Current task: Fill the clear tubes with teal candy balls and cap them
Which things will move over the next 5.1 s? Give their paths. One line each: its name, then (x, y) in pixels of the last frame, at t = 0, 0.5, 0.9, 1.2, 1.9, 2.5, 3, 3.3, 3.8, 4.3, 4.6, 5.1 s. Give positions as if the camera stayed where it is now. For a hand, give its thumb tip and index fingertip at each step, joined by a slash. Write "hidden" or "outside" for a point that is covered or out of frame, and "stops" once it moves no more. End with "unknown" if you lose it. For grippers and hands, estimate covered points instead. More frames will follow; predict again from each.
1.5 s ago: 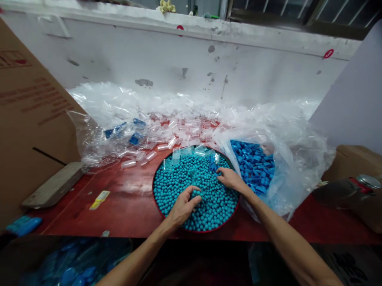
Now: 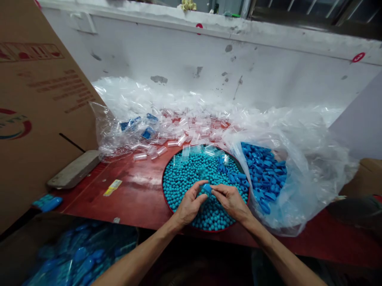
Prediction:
clear tube of teal candy: (204, 195) (202, 198) (204, 198) (205, 198) (204, 206) (106, 186) stops
clear tube of teal candy: hidden hidden hidden hidden hidden hidden (198, 181) (200, 182) (201, 188) (199, 192) stops
blue plastic cap: (207, 188) (204, 191) (208, 191) (207, 189) (204, 194) (113, 179) stops
left hand: (208, 195)/(208, 183) (206, 196)/(207, 188) (209, 195)/(209, 187) (209, 195)/(209, 180) (207, 197)/(209, 193) (173, 185)/(175, 180) (204, 190)/(203, 185) (202, 187)/(200, 183) (205, 193)/(205, 189) stops
right hand: (212, 193)/(205, 190) (210, 195)/(203, 197) (219, 188)/(214, 178) (205, 209)/(205, 183) (195, 215)/(205, 187) (228, 163)/(227, 161) (224, 173)/(225, 171) (228, 182)/(221, 177) (219, 184)/(211, 176) (221, 184)/(215, 176) (235, 183)/(226, 173) (218, 185)/(213, 177)

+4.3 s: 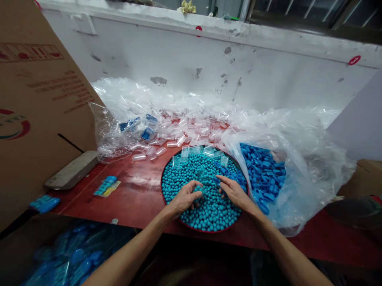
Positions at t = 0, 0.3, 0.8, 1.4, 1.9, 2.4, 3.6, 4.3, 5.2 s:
clear tube of teal candy: (198, 192) (197, 192) (198, 192) (199, 190) (199, 194) (197, 195) (189, 202) (129, 191) (129, 191)
blue plastic cap: hidden hidden (216, 179) (206, 185) (201, 188) (200, 187) (188, 191) (137, 185) (137, 185)
left hand: (204, 193)/(203, 187) (202, 192)/(202, 187) (204, 194)/(203, 187) (204, 194)/(203, 183) (204, 192)/(204, 187) (201, 188)/(201, 183) (189, 193)/(190, 188) (202, 185)/(204, 179) (203, 180)/(200, 182)
right hand: (219, 184)/(214, 176) (234, 183)/(224, 173) (216, 185)/(212, 177) (211, 188)/(206, 184) (212, 197)/(202, 194) (210, 195)/(206, 185) (189, 220)/(195, 187) (218, 169)/(216, 164) (225, 187)/(224, 189)

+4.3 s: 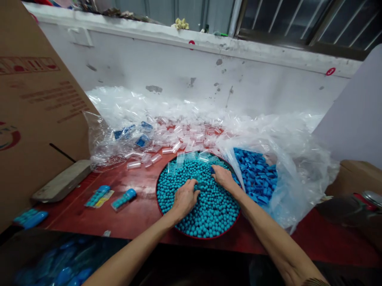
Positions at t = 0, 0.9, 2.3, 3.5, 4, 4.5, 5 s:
clear tube of teal candy: (196, 188) (195, 187) (198, 198) (201, 203) (201, 209) (201, 211) (204, 219)
blue plastic cap: hidden (220, 191) (200, 191) (202, 194) (202, 198) (200, 201) (203, 207)
left hand: (199, 191)/(200, 185) (199, 186)/(197, 188) (204, 196)/(204, 186) (206, 200)/(207, 188) (208, 202)/(205, 197) (208, 206)/(205, 197) (211, 213)/(210, 209)
right hand: (214, 174)/(212, 170) (221, 193)/(220, 194) (206, 193)/(201, 193) (197, 218)/(203, 188) (198, 223)/(202, 192) (198, 224)/(200, 193) (193, 230)/(206, 201)

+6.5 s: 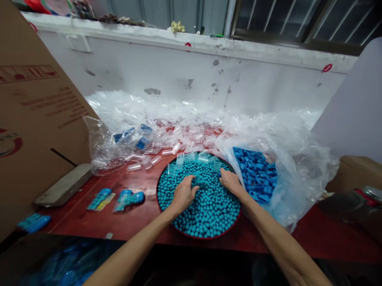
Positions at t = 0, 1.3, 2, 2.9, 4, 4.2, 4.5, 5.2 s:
clear tube of teal candy: (197, 184) (197, 187) (197, 192) (198, 192) (197, 198) (197, 200) (200, 200) (194, 208)
blue plastic cap: hidden hidden hidden (202, 187) (200, 191) (201, 193) (201, 191) (192, 196)
left hand: (198, 186)/(197, 178) (200, 188)/(200, 185) (201, 194)/(202, 191) (204, 193)/(203, 187) (201, 193)/(200, 187) (202, 198)/(202, 190) (205, 196)/(204, 183) (196, 197)/(197, 191)
right hand: (221, 176)/(220, 171) (227, 185)/(222, 181) (223, 180)/(221, 180) (207, 189)/(202, 186) (211, 196)/(206, 183) (211, 188)/(207, 179) (198, 216)/(202, 183) (189, 219)/(195, 189)

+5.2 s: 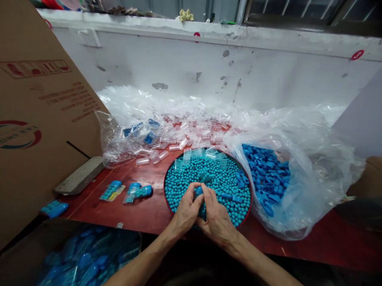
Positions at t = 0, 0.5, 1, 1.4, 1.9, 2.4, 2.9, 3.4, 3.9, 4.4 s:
clear tube of teal candy: (201, 204) (174, 203) (148, 202) stops
clear tube of teal candy: hidden (205, 178) (206, 178) (206, 178) (204, 181) (205, 185) (204, 187) stops
blue plastic cap: (199, 192) (178, 196) (157, 199) stops
blue plastic cap: hidden hidden hidden hidden (226, 178) (212, 182) (208, 182) stops
left hand: (203, 195)/(204, 188) (160, 184)/(160, 178) (208, 182)/(206, 174) (210, 181)/(209, 177) (209, 182)/(207, 181) (209, 184)/(209, 181) (209, 187)/(208, 181) (211, 189)/(209, 179) (210, 189)/(209, 184) (208, 191)/(207, 179)
right hand: (196, 215)/(202, 186) (236, 189)/(231, 183) (231, 185)/(230, 178) (228, 191)/(224, 187) (228, 182)/(228, 183) (218, 183)/(213, 182) (214, 185)/(210, 186) (215, 186)/(210, 185) (213, 192)/(209, 193) (212, 190)/(207, 179)

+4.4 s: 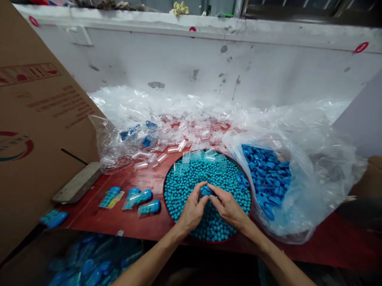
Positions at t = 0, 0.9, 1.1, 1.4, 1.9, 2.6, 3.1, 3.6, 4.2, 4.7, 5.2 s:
clear tube of teal candy: (204, 196) (207, 205) (207, 210) (204, 207) (207, 209) (205, 215) (141, 193) (149, 180) stops
clear tube of teal candy: hidden hidden hidden hidden hidden (203, 180) (202, 176) (213, 183) (208, 189) (208, 193) (209, 201)
blue plastic cap: (206, 191) (206, 194) (205, 199) (205, 200) (207, 202) (203, 202) (146, 188) (152, 175) stops
blue plastic cap: hidden hidden hidden hidden hidden hidden hidden hidden (219, 188) (212, 188) (213, 197)
left hand: (208, 198)/(207, 185) (212, 199)/(211, 187) (211, 201)/(212, 195) (212, 205)/(210, 195) (213, 210)/(213, 195) (208, 205)/(208, 202) (150, 189)/(149, 180) (212, 186)/(214, 183) (209, 192)/(210, 188) (211, 197)/(213, 187) (214, 204)/(217, 193)
right hand: (212, 197)/(207, 186) (202, 220)/(209, 188) (201, 223)/(207, 193) (208, 215)/(204, 194) (213, 204)/(209, 201) (198, 225)/(202, 196) (204, 183)/(200, 174) (219, 186)/(216, 181) (228, 186)/(226, 188) (215, 186)/(209, 188) (216, 196)/(216, 202)

